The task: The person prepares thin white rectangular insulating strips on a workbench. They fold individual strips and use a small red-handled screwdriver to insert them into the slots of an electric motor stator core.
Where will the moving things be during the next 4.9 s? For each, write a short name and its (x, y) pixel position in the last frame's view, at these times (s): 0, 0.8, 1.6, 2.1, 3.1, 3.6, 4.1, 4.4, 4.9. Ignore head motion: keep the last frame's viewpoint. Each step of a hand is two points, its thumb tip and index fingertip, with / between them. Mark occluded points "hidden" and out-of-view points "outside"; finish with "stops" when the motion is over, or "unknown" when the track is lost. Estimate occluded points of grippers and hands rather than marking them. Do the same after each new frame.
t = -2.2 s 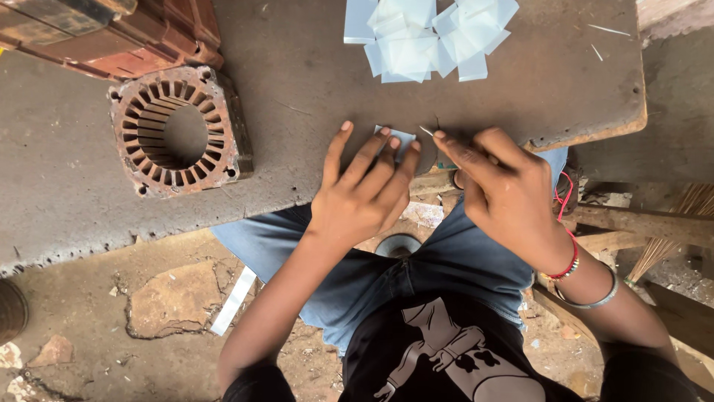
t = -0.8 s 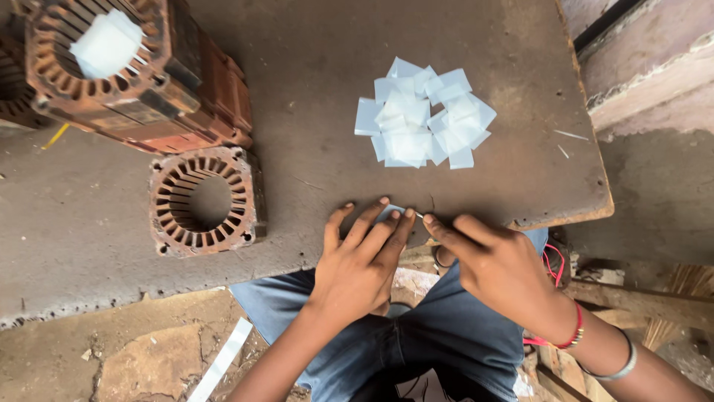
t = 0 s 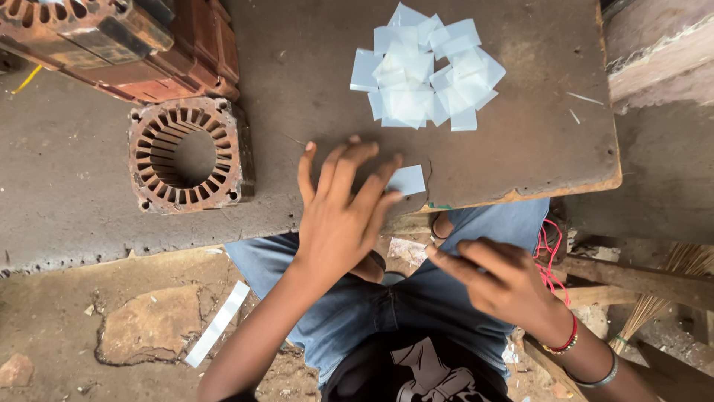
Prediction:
small red-handled screwdriver: (433, 243) (434, 175) (433, 170) (463, 173) (535, 172) (511, 195) (433, 173) stops
white insulating strip: (405, 181) (405, 168) (407, 168) (404, 180) (317, 104) stops
white insulating strip: hidden hidden hidden hidden (437, 118) (404, 160) (402, 178) (401, 169) (405, 172)
left hand: (382, 198)/(392, 174) (401, 211)/(416, 180) (400, 212)/(417, 176) (404, 219)/(417, 177) (404, 152)/(418, 132) (380, 193)/(405, 166) (379, 205)/(407, 173) (394, 206)/(412, 180) (401, 208)/(414, 173)
right hand: (471, 265)/(433, 250) (482, 210)/(442, 175) (464, 202)/(440, 170) (500, 194)/(482, 182) (547, 165)/(537, 150) (515, 175)/(509, 161) (468, 199)/(440, 168) (473, 209)/(434, 177) (463, 204)/(445, 175)

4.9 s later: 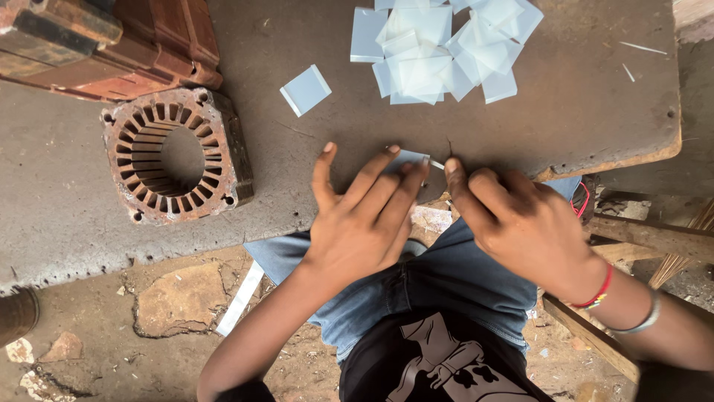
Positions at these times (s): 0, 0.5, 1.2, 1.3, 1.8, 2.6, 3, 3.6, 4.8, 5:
small red-handled screwdriver: (441, 166) (435, 261) (439, 174) (435, 181) (439, 176) (565, 165) (563, 166) (530, 180) (447, 162) (445, 172)
white insulating strip: (408, 165) (409, 164) (405, 171) (406, 169) (411, 169) (279, 103) stops
white insulating strip: hidden hidden hidden hidden hidden hidden (418, 76) (400, 162) (412, 168) (410, 164)
left hand: (406, 203)/(419, 163) (393, 209)/(412, 192) (399, 217)/(418, 182) (396, 217)/(415, 185) (409, 210)/(420, 168) (349, 135)/(323, 105) (436, 117)/(450, 95) (376, 203)/(406, 171) (409, 214)/(423, 179) (420, 211)/(425, 165)
right hand: (476, 194)/(454, 163) (470, 272)/(438, 262) (488, 203)/(449, 174) (487, 210)/(444, 181) (481, 206)/(448, 174) (583, 154)/(569, 137) (580, 161)/(563, 143) (534, 161)/(524, 150) (495, 207)/(457, 165) (489, 201)/(458, 172)

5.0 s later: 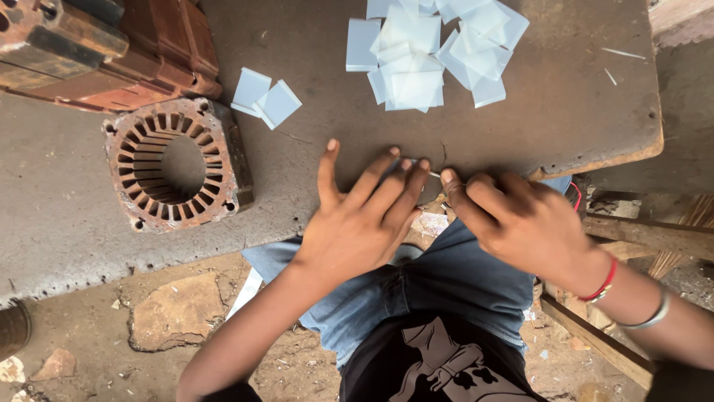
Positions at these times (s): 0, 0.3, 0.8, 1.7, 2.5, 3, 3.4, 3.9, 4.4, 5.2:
small red-handled screwdriver: (437, 175) (430, 197) (456, 214) (432, 166) (557, 163) (554, 162) (534, 172) (435, 177) (427, 173) (434, 174)
white insulating strip: (404, 169) (403, 182) (396, 180) (400, 170) (304, 121) stops
white insulating strip: hidden hidden hidden hidden hidden (471, 22) (396, 163) (397, 168) (395, 160) (393, 157)
left hand: (414, 214)/(418, 169) (416, 206)/(415, 172) (379, 205)/(406, 182) (397, 217)/(410, 188) (359, 132)/(351, 100) (478, 96)/(483, 82) (411, 206)/(401, 175) (410, 195)/(401, 169) (396, 205)/(405, 173) (404, 188)/(411, 165)
right hand: (481, 203)/(449, 175) (492, 212)/(445, 198) (507, 224)/(473, 214) (478, 202)/(446, 167) (578, 148)/(559, 138) (572, 149)/(555, 140) (544, 153)/(535, 144) (473, 201)/(441, 172) (479, 209)/(439, 172) (465, 226)/(435, 212)

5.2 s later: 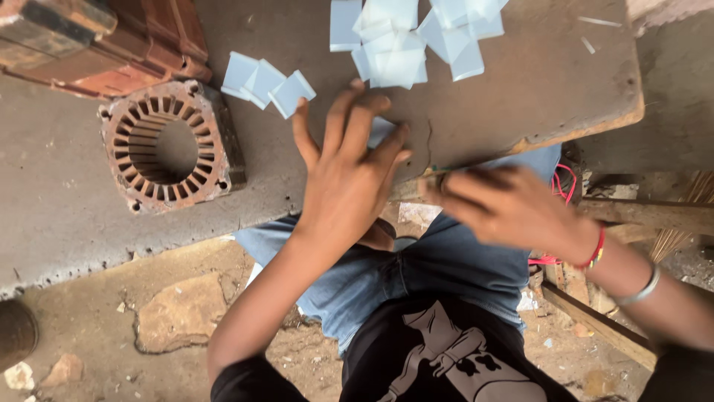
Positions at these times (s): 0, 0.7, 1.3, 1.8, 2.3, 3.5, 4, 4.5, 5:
small red-handled screwdriver: (423, 146) (429, 146) (417, 158) (415, 167) (515, 141) (416, 151) (420, 148) (436, 202) (432, 159)
white insulating strip: (382, 132) (385, 152) (385, 134) (387, 136) (300, 93) (277, 87) stops
left hand: (394, 162)/(399, 139) (373, 171)/(383, 150) (386, 193)/(398, 162) (385, 186)/(397, 146) (350, 126)/(334, 100) (388, 195)/(400, 167) (388, 189)/(399, 159) (388, 184)/(397, 160) (391, 190)/(398, 156)
right hand: (457, 198)/(427, 185) (467, 164)/(439, 141) (467, 177)/(431, 155) (466, 178)/(433, 164) (521, 130)/(509, 122) (465, 177)/(426, 152) (469, 176)/(431, 147) (462, 206)/(428, 200) (486, 179)/(448, 160)

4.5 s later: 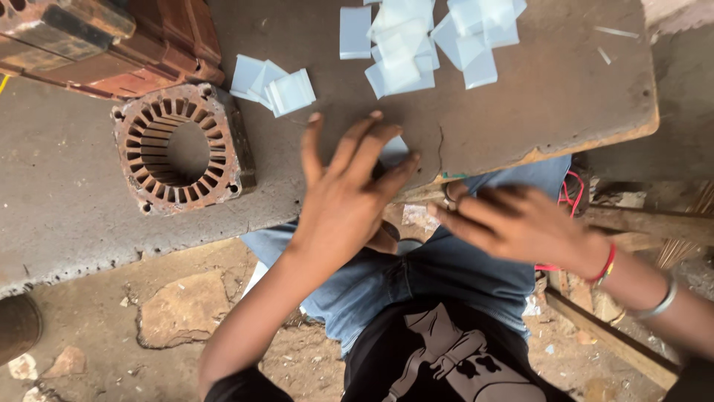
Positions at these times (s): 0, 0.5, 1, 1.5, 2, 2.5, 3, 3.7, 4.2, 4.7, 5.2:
small red-handled screwdriver: (444, 203) (442, 159) (435, 144) (437, 149) (438, 167) (510, 153) (509, 151) (445, 137) (441, 137) (432, 159) (431, 164)
white insulating strip: (392, 151) (399, 150) (403, 149) (405, 150) (399, 150) (354, 127) (306, 102) stops
white insulating strip: hidden hidden hidden hidden hidden hidden (409, 119) (400, 142) stops
left hand: (396, 184)/(407, 159) (399, 189)/(408, 155) (411, 193)/(429, 158) (406, 194)/(419, 162) (412, 186)/(416, 147) (385, 82)/(371, 44) (382, 133)/(407, 114) (406, 192)/(426, 154) (424, 205)/(434, 155) (414, 194)/(418, 171) (417, 178)/(417, 137)
right hand: (469, 208)/(436, 201) (496, 182)/(458, 161) (483, 170)/(445, 143) (483, 181)/(446, 148) (493, 178)/(459, 161) (514, 145)/(505, 129) (515, 146)/(504, 131) (491, 163)/(458, 135) (484, 166)/(449, 136) (490, 185)/(443, 154) (484, 185)/(449, 162)

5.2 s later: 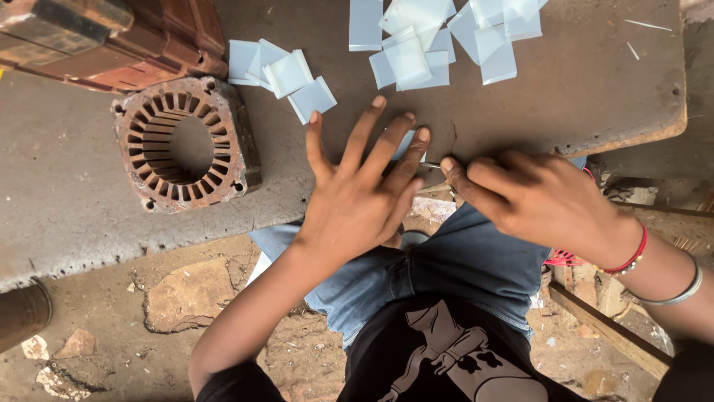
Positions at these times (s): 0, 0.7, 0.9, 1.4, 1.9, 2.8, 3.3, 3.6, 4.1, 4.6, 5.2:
small red-handled screwdriver: (434, 166) (466, 177) (442, 148) (439, 140) (446, 168) (525, 156) (497, 150) (446, 141) (441, 136) (453, 186) (445, 157)
white insulating strip: (404, 145) (403, 149) (401, 148) (406, 145) (403, 149) (329, 97) stops
white insulating strip: (406, 57) (406, 57) (406, 57) (406, 57) (406, 57) (400, 133) (401, 141) (404, 142) (405, 138) (404, 145) (402, 151)
left hand: (419, 181)/(420, 139) (394, 181)/(413, 155) (405, 185)/(421, 150) (409, 190)/(418, 157) (407, 194)/(415, 151) (380, 146)/(399, 126) (381, 172)/(411, 146) (400, 186)/(420, 152) (408, 179)/(416, 145) (410, 178)/(414, 160) (404, 196)/(418, 163)
right hand: (488, 189)/(452, 164) (510, 193)/(483, 175) (489, 174)/(457, 147) (484, 173)/(456, 146) (498, 175)/(467, 162) (530, 143)/(519, 133) (501, 153)/(498, 142) (489, 175)/(458, 147) (483, 177)/(453, 138) (479, 212)/(444, 195) (495, 186)/(461, 160)

